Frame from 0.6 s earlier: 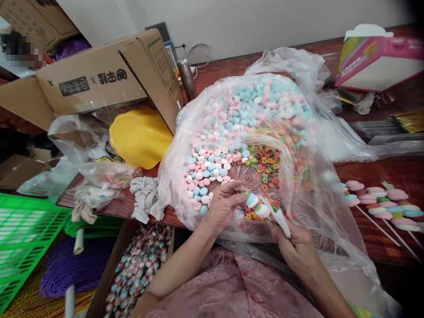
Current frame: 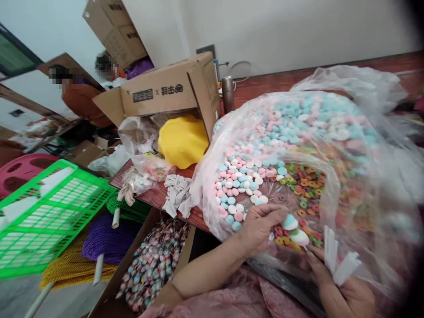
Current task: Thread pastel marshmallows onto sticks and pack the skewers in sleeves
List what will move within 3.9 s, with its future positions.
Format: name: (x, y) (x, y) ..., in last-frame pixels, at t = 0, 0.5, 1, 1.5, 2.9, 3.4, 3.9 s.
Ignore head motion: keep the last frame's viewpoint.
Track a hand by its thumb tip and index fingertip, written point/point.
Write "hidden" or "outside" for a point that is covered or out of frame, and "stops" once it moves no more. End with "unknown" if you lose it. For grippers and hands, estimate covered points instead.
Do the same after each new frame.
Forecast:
marshmallow skewer: (296, 232) (300, 239) (311, 233) (314, 241) (284, 242) (282, 241) (287, 241)
bundle of white sticks: (339, 262) (330, 258) (348, 252) (352, 265) (313, 269) (311, 271) (303, 268)
white marshmallow: hidden hidden hidden hidden (265, 215) (262, 212) (274, 218)
left hand: (287, 210)/(286, 210) (302, 234)/(301, 229) (225, 184)/(228, 187) (230, 188)/(229, 190) (266, 218)/(267, 208) (261, 216)/(260, 206) (264, 224)/(279, 220)
right hand: (306, 257)/(299, 249) (298, 258)/(295, 251) (317, 255)/(313, 258) (322, 267)/(317, 258) (312, 272)/(307, 284) (306, 273)/(304, 283) (306, 275)/(286, 256)

